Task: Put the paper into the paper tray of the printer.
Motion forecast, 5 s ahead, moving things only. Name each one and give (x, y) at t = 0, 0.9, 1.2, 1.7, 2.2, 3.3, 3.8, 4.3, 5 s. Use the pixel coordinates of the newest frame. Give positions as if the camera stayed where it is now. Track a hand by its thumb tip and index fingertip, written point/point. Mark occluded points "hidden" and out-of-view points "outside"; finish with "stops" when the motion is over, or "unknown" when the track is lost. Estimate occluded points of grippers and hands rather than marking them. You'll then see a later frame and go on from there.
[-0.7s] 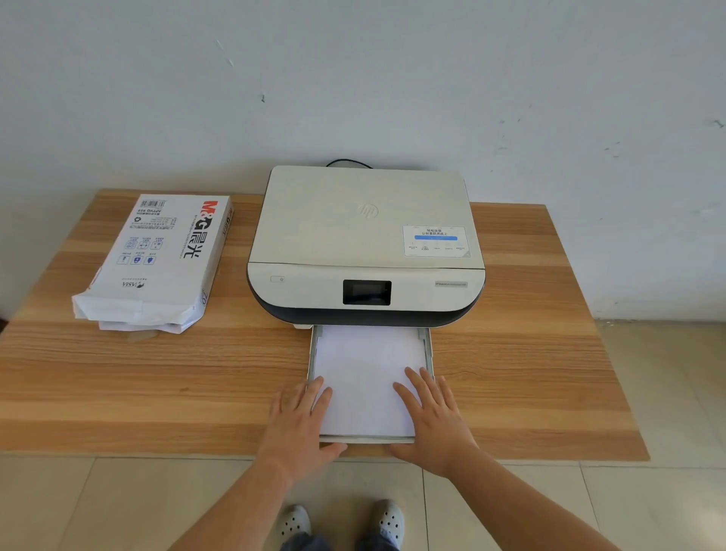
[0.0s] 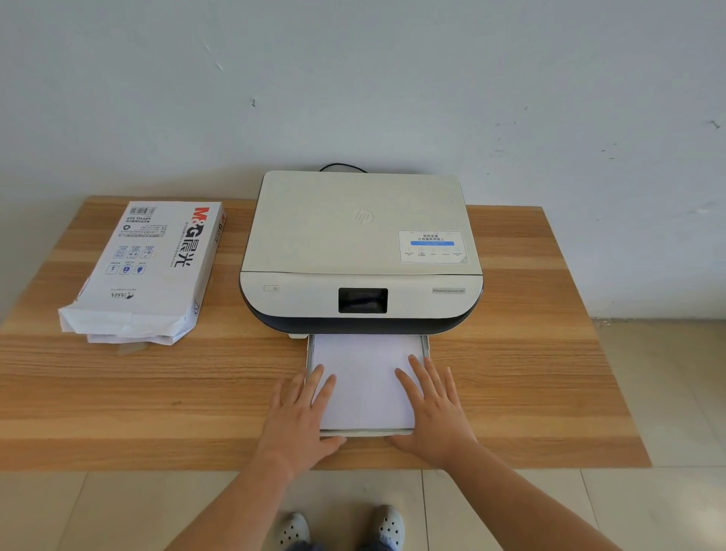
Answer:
printer paper tray loaded with white paper: (368, 384) (364, 365) (365, 357) (365, 348) (364, 343) (364, 341) (364, 338) (365, 336) (364, 332)
left hand: (346, 432)/(332, 370) (341, 405)/(330, 339) (340, 387)/(333, 325) (341, 366)/(334, 305) (337, 359)/(331, 297) (332, 359)/(331, 301) (329, 353)/(331, 299) (326, 350)/(332, 297) (324, 334)/(330, 298)
right hand: (387, 438)/(399, 370) (389, 403)/(394, 337) (389, 387)/(399, 322) (390, 370)/(397, 306) (391, 363)/(397, 300) (391, 358)/(398, 299) (390, 349)/(396, 298) (390, 345)/(396, 297) (393, 338)/(395, 297)

